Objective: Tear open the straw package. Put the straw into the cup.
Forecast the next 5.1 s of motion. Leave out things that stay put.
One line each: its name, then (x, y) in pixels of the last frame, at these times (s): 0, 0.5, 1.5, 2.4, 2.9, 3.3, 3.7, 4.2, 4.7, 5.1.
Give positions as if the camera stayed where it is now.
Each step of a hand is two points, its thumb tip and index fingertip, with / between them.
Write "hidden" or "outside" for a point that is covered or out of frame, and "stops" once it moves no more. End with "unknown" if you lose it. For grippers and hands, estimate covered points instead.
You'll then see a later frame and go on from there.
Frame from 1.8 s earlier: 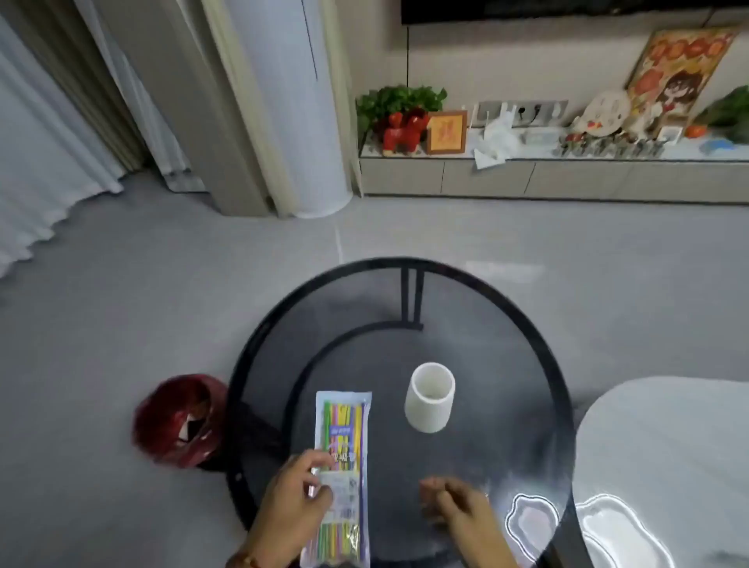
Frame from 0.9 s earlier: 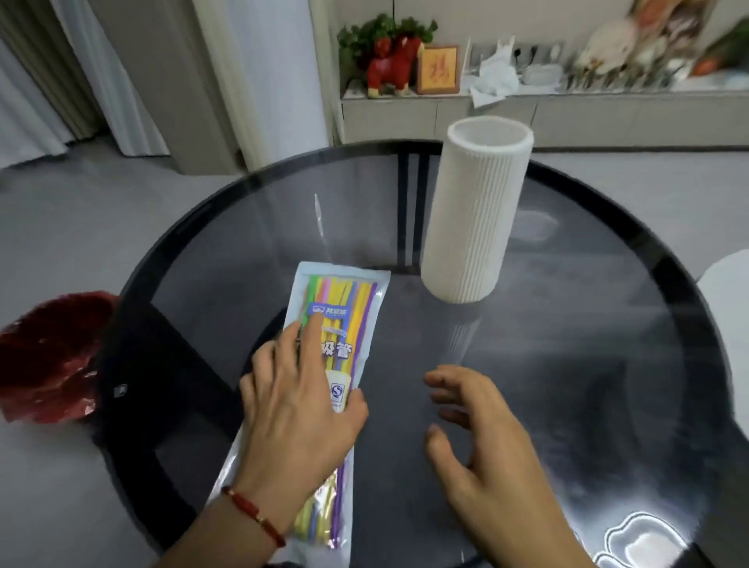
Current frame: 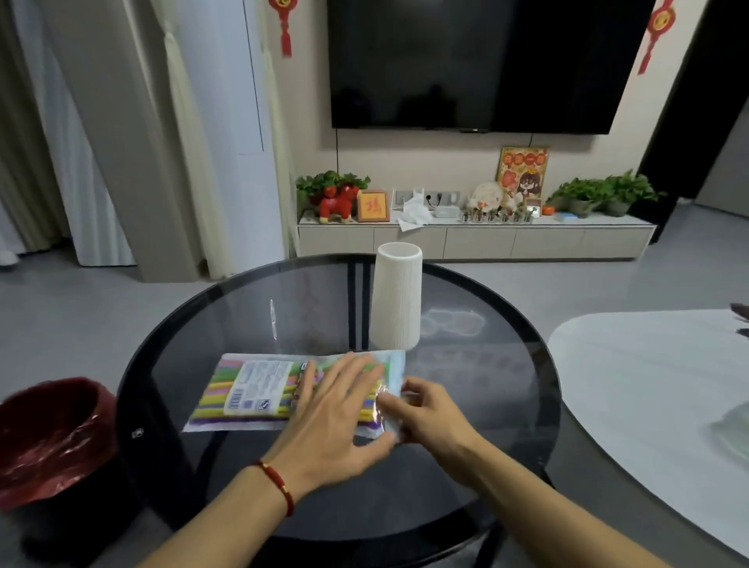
plastic package of colorful straws: (295, 392) (275, 391) (276, 391) (276, 388) (277, 387) (368, 367) (372, 359) (315, 404) (300, 414) (271, 408)
left hand: (391, 430)/(385, 362) (369, 398)/(356, 391) (374, 385)/(352, 397) (380, 380)/(358, 377) (384, 378)/(363, 378) (386, 380)/(358, 380) (374, 380)/(345, 367) (354, 384)/(346, 388) (383, 497)/(396, 380) (364, 436)/(360, 365)
right hand: (380, 391)/(375, 397) (370, 380)/(347, 393) (363, 382)/(340, 385) (367, 376)/(348, 374) (368, 373)/(353, 366) (367, 374)/(354, 372) (352, 373)/(341, 376) (368, 389)/(364, 407) (390, 419)/(401, 446) (378, 403)/(372, 397)

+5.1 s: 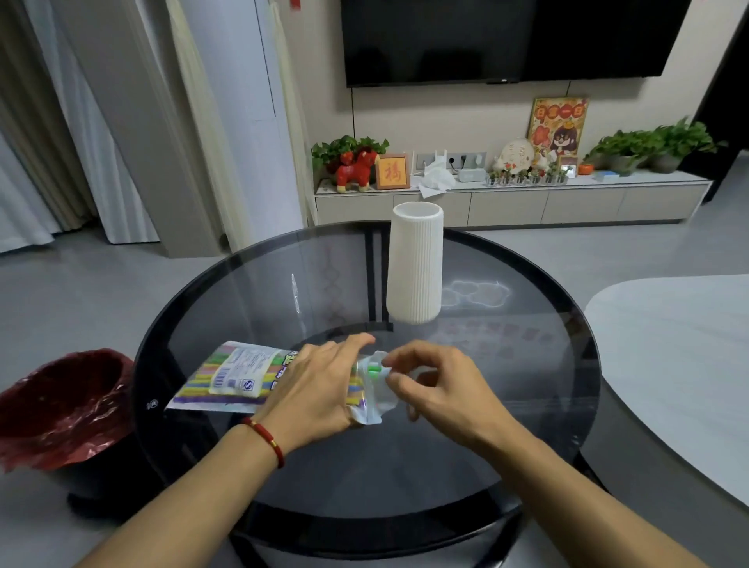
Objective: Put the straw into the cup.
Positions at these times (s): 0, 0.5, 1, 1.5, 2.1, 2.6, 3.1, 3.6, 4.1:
plastic package of colorful straws: (279, 382) (270, 395) (251, 403) (229, 416) (228, 425) (229, 426) (224, 424) (229, 418) (226, 418)
bunch of green, yellow and pink straws: hidden hidden (391, 382) (402, 376) (410, 329) (516, 250) (485, 260) (512, 137) (427, 199)
left hand: (379, 411)/(374, 337) (380, 429)/(386, 340) (374, 421)/(378, 357) (372, 395)/(361, 377) (364, 366)/(355, 373) (376, 394)/(371, 379) (374, 385)/(369, 373) (378, 376)/(371, 369) (388, 391)/(373, 369)
right hand: (393, 376)/(386, 371) (365, 385)/(357, 400) (410, 380)/(409, 365) (447, 372)/(443, 363) (436, 321)/(421, 347) (463, 264)/(461, 293) (446, 277)/(448, 301) (457, 155)/(450, 183) (446, 169)/(459, 170)

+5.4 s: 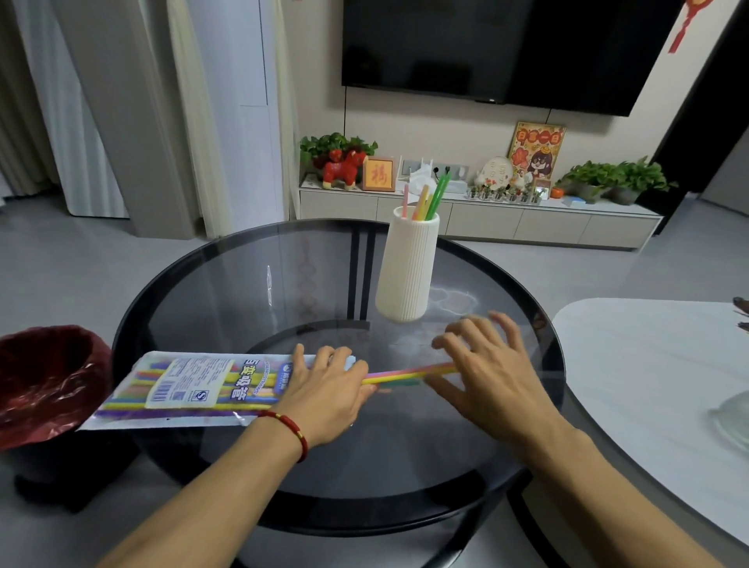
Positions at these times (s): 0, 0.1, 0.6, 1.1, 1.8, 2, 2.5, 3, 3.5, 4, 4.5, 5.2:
bunch of purple, yellow and pink straws: (410, 374) (421, 353) (450, 353) (484, 342) (539, 232) (456, 232) (450, 260) (450, 273) (434, 310) (398, 313) (438, 301) (528, 175)
left hand: (371, 379)/(358, 378) (370, 368)/(357, 371) (392, 382)/(376, 381) (390, 377)/(382, 380) (399, 393)/(384, 350) (446, 383)/(416, 322) (433, 345)/(433, 354) (443, 367)/(433, 341) (371, 367)/(389, 343) (408, 324)/(407, 328) (433, 370)/(419, 373) (373, 360)/(368, 349)
right hand: (428, 372)/(441, 355) (440, 356)/(467, 387) (434, 335)/(419, 354) (446, 332)/(447, 342) (491, 244)/(484, 271) (430, 258)/(439, 281) (404, 284)/(408, 305) (415, 303)/(428, 328) (398, 347)/(411, 363) (410, 378)/(411, 363) (423, 297)/(436, 317) (532, 156)/(501, 189)

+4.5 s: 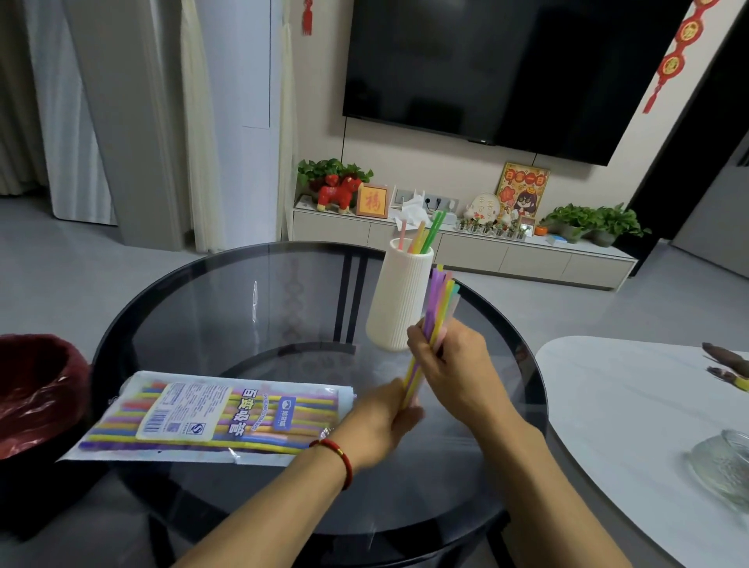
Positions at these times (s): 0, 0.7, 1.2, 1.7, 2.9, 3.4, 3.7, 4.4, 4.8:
plastic package of colorful straws: (218, 418) (217, 410) (219, 411) (222, 413) (223, 393) (210, 415) (199, 416) (208, 420) (190, 429)
bunch of purple, yellow and pink straws: (431, 334) (522, 222) (432, 219) (418, 237) (426, 238) stops
bunch of red, yellow and purple straws: hidden hidden hidden hidden (349, 420) (362, 396) (373, 392) (418, 365) (469, 341)
left hand: (422, 402)/(408, 404) (363, 388)/(358, 376) (369, 394)/(360, 378) (332, 487)/(338, 377) (294, 438)/(345, 357) (295, 446)/(335, 360) (277, 467)/(328, 372) (375, 388)/(369, 396) (369, 422)/(361, 372)
right hand: (416, 329)/(428, 350) (524, 204)/(495, 232) (418, 204)/(433, 227) (424, 210)/(429, 191) (356, 401)/(340, 417) (385, 388)/(378, 385) (423, 384)/(413, 376) (413, 357)/(399, 353) (463, 313)/(451, 334)

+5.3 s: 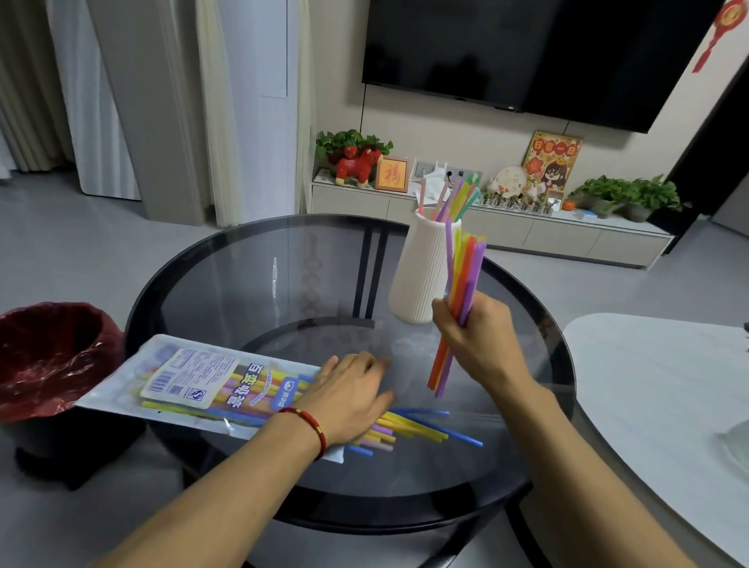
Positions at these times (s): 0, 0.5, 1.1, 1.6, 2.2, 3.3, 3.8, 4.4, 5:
plastic package of colorful straws: (218, 390) (217, 391) (236, 381) (235, 381) (234, 379) (241, 374) (243, 372) (247, 373) (236, 386)
bunch of red, yellow and purple straws: (456, 314) (476, 319) (572, 227) (484, 160) (443, 201) (436, 201) stops
bunch of yellow and blue straws: (413, 426) (413, 426) (413, 426) (413, 426) (413, 426) (390, 402) (432, 384) (478, 352) (546, 265)
left hand: (392, 388)/(388, 359) (392, 389)/(388, 359) (380, 352)/(382, 342) (365, 346)/(371, 329) (366, 356)/(372, 332) (381, 426)/(385, 371) (388, 395)/(388, 368) (394, 370)/(398, 366) (390, 397)/(386, 382)
right hand: (440, 302)/(450, 322) (453, 316)/(451, 339) (530, 216)/(518, 222) (451, 187)/(456, 200) (418, 211)/(440, 160) (396, 408)/(405, 400) (455, 384)/(465, 386) (418, 337)/(413, 378) (508, 267)/(490, 296)

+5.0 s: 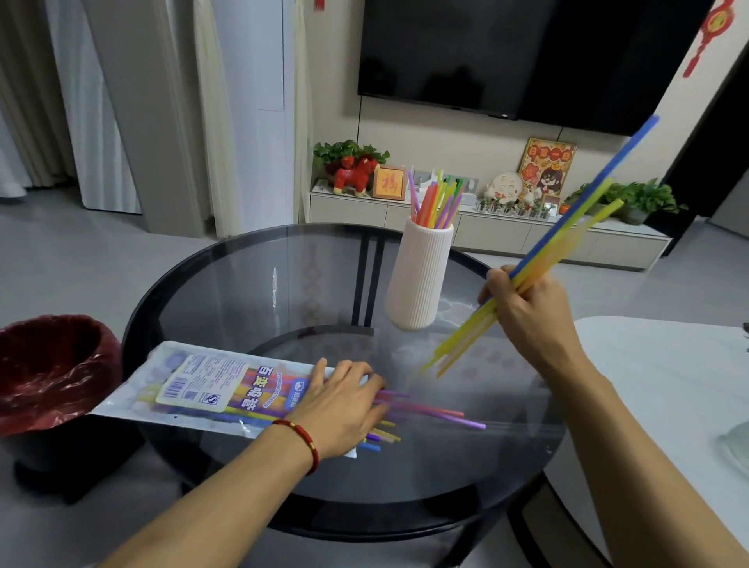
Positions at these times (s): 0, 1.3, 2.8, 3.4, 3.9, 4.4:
bunch of yellow and blue straws: (532, 267) (459, 301) (516, 146) (454, 176) (445, 198) (436, 207)
left hand: (385, 402)/(381, 388) (386, 401)/(381, 387) (388, 367)/(383, 350) (389, 362)/(387, 342) (388, 363)/(387, 341) (382, 367)/(381, 345)
right hand: (497, 270)/(481, 299) (436, 305)/(449, 336) (463, 175)/(455, 201) (438, 165)/(452, 191) (432, 159)/(442, 150) (439, 165)/(439, 107)

